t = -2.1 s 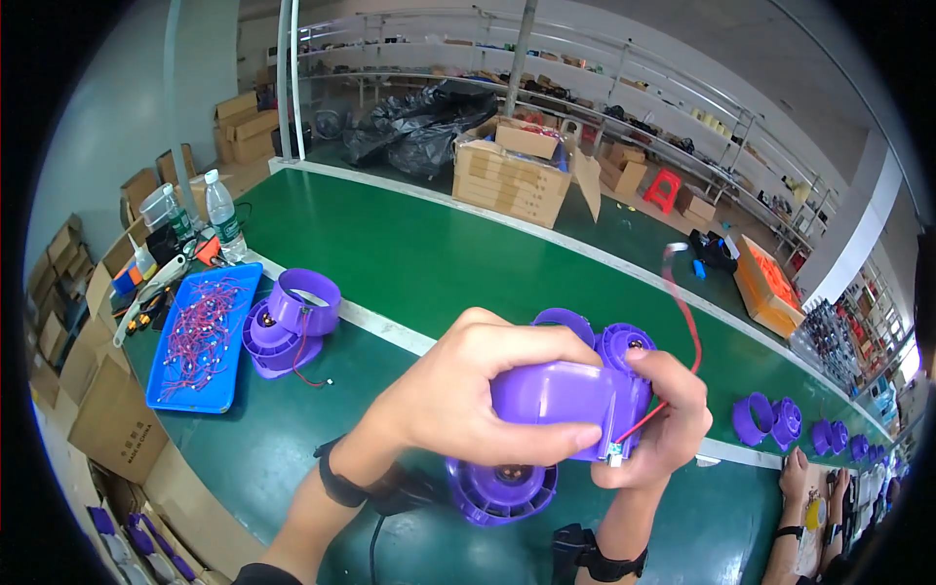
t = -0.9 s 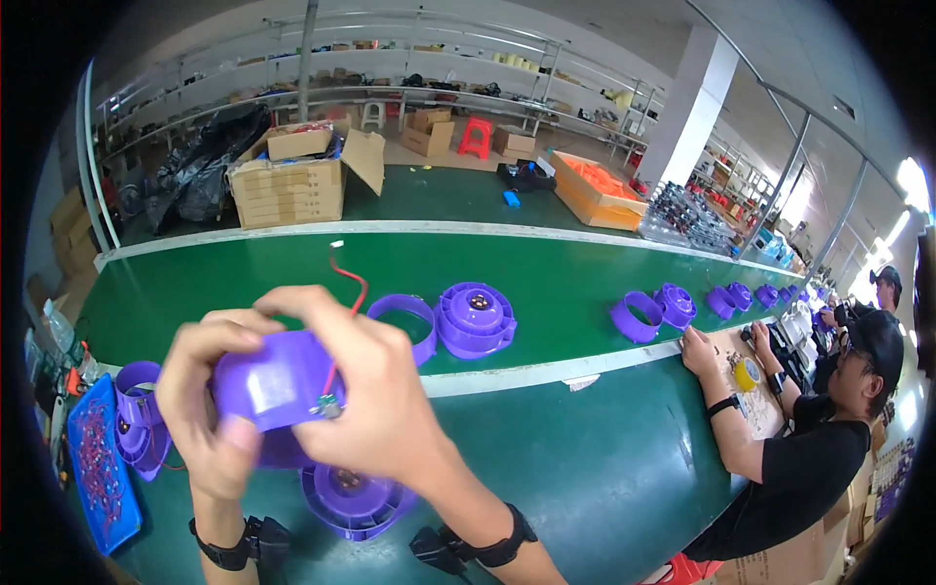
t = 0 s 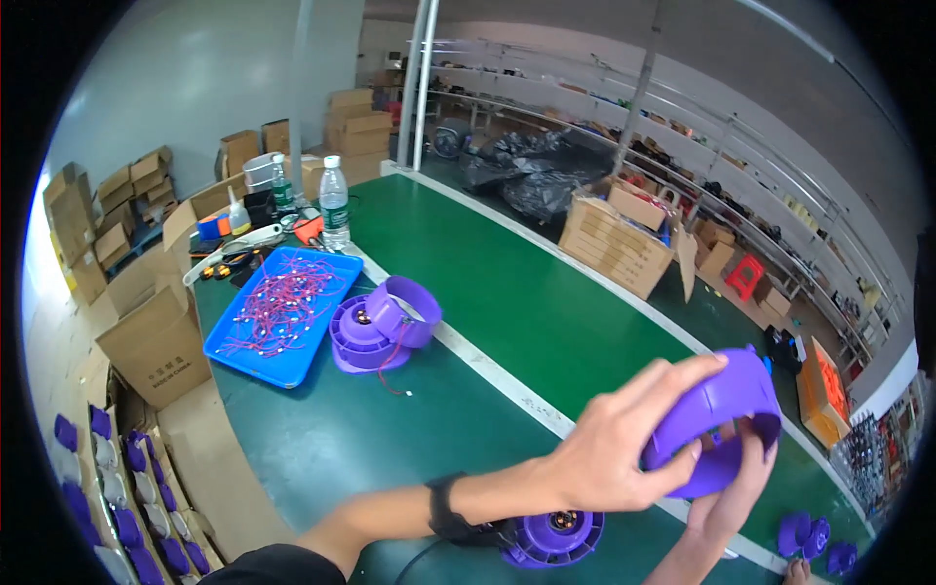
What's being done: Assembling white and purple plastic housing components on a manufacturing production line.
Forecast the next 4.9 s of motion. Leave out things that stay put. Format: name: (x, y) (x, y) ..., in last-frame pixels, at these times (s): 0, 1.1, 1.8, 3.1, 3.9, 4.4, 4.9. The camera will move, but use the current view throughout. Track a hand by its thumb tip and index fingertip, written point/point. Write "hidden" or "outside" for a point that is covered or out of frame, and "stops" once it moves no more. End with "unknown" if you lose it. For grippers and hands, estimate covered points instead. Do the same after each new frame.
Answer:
purple plastic ring with red wire: (714, 418) (691, 437) (699, 419) (554, 345) (564, 362) stops
purple finned motor housing: (553, 534) (553, 534) (553, 534) (557, 518) (652, 420) (678, 429) (678, 429)
purple plastic ring with red wire: (405, 312) (405, 312) (405, 312) (405, 312) (405, 312) (408, 314) (479, 385)
purple finned motor housing: (364, 335) (364, 335) (364, 335) (364, 335) (364, 335) (380, 347) (450, 393)
left hand: (694, 446)/(716, 360) (682, 463)/(703, 383) (688, 491)/(733, 390) (524, 347)/(501, 322) (517, 347)/(513, 325) (397, 288)/(374, 272) (463, 348)/(481, 339)
right hand: (745, 420)/(767, 385) (718, 415)/(720, 405) (711, 412)/(680, 384) (586, 486)/(570, 473) (679, 440)/(681, 443) (693, 436)/(705, 422) (634, 428)/(631, 417)

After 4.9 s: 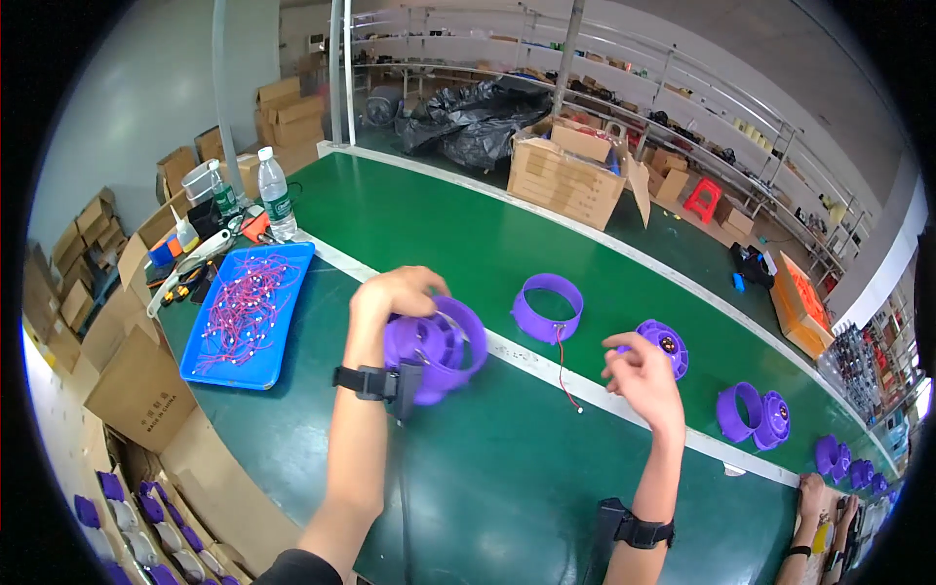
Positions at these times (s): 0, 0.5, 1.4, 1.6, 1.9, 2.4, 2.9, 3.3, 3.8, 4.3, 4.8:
purple plastic ring with red wire: (446, 342) (561, 379) (634, 407) (624, 402) (629, 410) (628, 410) (638, 399) (638, 399) (588, 370) (458, 266) (460, 260)
purple finned motor housing: (417, 355) (540, 449) (540, 449) (540, 449) (540, 449) (540, 449) (540, 449) (540, 449) (540, 449) (516, 417) (509, 418)
left hand: (422, 308)/(439, 296) (558, 330)/(590, 303) (653, 391)/(653, 370) (650, 370)/(642, 367) (644, 374)/(644, 373) (633, 409)/(652, 383) (639, 361)/(664, 354) (634, 376)/(654, 402) (557, 335)/(600, 298) (437, 272)/(417, 251) (453, 286)/(439, 251)
right hand: (609, 356)/(604, 346) (593, 361)/(601, 334) (653, 423)/(670, 378) (644, 421)/(662, 374) (646, 422)/(667, 378) (649, 424)/(671, 380) (664, 416)/(678, 363) (661, 414)/(674, 362) (604, 360)/(630, 312) (565, 390)/(562, 384) (549, 399)/(544, 388)

